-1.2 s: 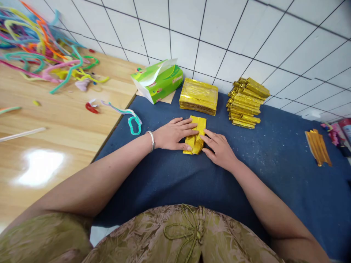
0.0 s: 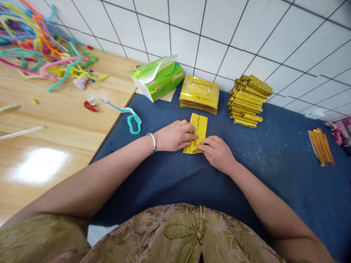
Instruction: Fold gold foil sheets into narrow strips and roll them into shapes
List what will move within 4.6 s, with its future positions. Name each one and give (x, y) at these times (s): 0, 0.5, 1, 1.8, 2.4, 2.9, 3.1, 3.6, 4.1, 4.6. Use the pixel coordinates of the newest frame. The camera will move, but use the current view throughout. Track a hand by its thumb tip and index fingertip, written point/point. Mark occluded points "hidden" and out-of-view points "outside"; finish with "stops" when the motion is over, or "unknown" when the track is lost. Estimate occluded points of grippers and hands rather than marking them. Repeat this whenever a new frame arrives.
left hand: (191, 144)/(199, 139) (189, 147)/(197, 145) (188, 152)/(191, 146) (188, 149)/(190, 146) (190, 144)/(191, 144) (189, 142)/(189, 142) (189, 142)/(188, 142) (189, 143)/(186, 143) (189, 143)/(185, 144) (189, 144)/(184, 145)
right hand: (204, 150)/(197, 148) (203, 153)/(198, 150) (203, 150)/(200, 149) (203, 151)/(201, 150) (202, 146)/(202, 149) (202, 146)/(204, 148) stops

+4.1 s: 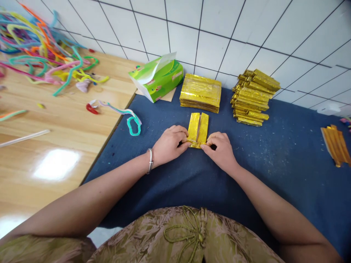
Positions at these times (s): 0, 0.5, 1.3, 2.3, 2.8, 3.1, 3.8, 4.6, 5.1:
left hand: (189, 144)/(185, 145) (189, 144)/(184, 146) (189, 144)/(190, 144) (190, 152)/(198, 149) (190, 151)/(199, 149) (190, 151)/(199, 149) (190, 151)/(199, 150) (187, 143)/(187, 143) (187, 145)/(192, 147)
right hand: (203, 145)/(208, 150) (203, 145)/(208, 150) (203, 145)/(208, 147) (211, 142)/(209, 140) (208, 143)/(207, 142) (209, 142)/(207, 141) (205, 153)/(196, 149) (199, 156)/(192, 150) (199, 156)/(193, 149)

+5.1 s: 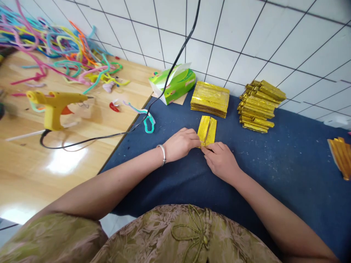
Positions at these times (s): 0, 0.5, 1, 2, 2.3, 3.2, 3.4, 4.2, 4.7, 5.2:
folded gold foil sheet: (207, 131) (206, 132) (207, 131) (209, 151) (210, 152) (198, 149) (198, 148) (201, 144) (202, 144) (205, 141)
left hand: (196, 145)/(200, 147) (198, 155)/(200, 152) (200, 154)/(201, 150) (197, 142)/(205, 139) (199, 143)/(206, 140) (192, 140)/(201, 134) (191, 141)/(201, 134) (193, 136)/(202, 129) (191, 143)/(201, 139) (194, 153)/(197, 152)
right hand: (206, 156)/(201, 149) (211, 156)/(203, 149) (212, 157)/(208, 148) (218, 150)/(214, 146) (212, 151)/(211, 135) (212, 153)/(209, 139) (212, 154)/(210, 138) (212, 150)/(205, 141) (212, 154)/(207, 150) (214, 154)/(210, 150)

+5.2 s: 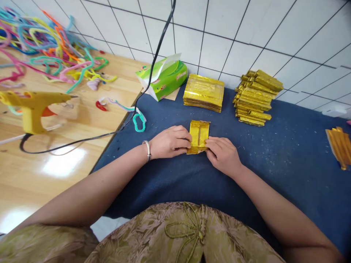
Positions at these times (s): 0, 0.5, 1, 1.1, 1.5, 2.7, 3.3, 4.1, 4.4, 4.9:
left hand: (188, 151)/(191, 149) (187, 153)/(190, 152) (189, 154)/(192, 152) (190, 155)/(192, 153) (192, 151)/(192, 151) (192, 151)/(188, 151) (191, 152)/(190, 152) (192, 151)/(187, 150) (190, 150)/(188, 149) (192, 156)/(198, 154)
right hand: (209, 150)/(204, 147) (207, 155)/(204, 154) (206, 156)/(203, 155) (205, 155)/(203, 155) (205, 150)/(205, 151) (205, 153)/(207, 152) (206, 152)/(208, 155) (206, 153)/(210, 153) (206, 152)/(209, 152) (211, 145)/(212, 145)

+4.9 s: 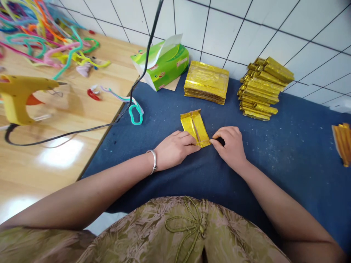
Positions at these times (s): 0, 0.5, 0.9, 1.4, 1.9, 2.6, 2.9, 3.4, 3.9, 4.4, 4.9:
left hand: (194, 151)/(200, 149) (184, 131)/(190, 130) (178, 130)/(183, 128) (186, 134)/(189, 131) (183, 138)/(189, 134) (183, 137)/(187, 132) (183, 137)/(188, 133) (181, 141)/(186, 138) stops
right hand: (214, 140)/(215, 140) (205, 147)/(205, 143) (207, 147)/(206, 141) (211, 144)/(209, 138) (210, 147)/(207, 137) (208, 148)/(207, 134) (209, 148)/(210, 140) (211, 148)/(210, 143) (211, 151)/(208, 144) (213, 145)/(209, 142) (212, 147)/(209, 145)

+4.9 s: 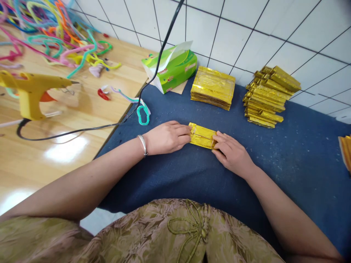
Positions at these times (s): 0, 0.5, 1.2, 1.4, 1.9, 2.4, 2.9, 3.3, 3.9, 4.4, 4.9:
left hand: (186, 143)/(190, 142) (187, 137)/(189, 138) (187, 137)/(188, 139) (187, 137)/(186, 138) (186, 136)/(189, 136) (184, 137)/(198, 142) (184, 141)/(197, 144) (184, 140)/(198, 143) (187, 142)/(197, 142) stops
right hand: (216, 151)/(213, 149) (217, 148)/(215, 150) (218, 148)/(217, 150) (218, 147)/(217, 150) (217, 147)/(216, 146) (218, 147)/(204, 143) (216, 150)/(205, 144) (217, 150)/(204, 144) (215, 152)/(205, 147) (215, 151)/(207, 145) (218, 149)/(210, 144)

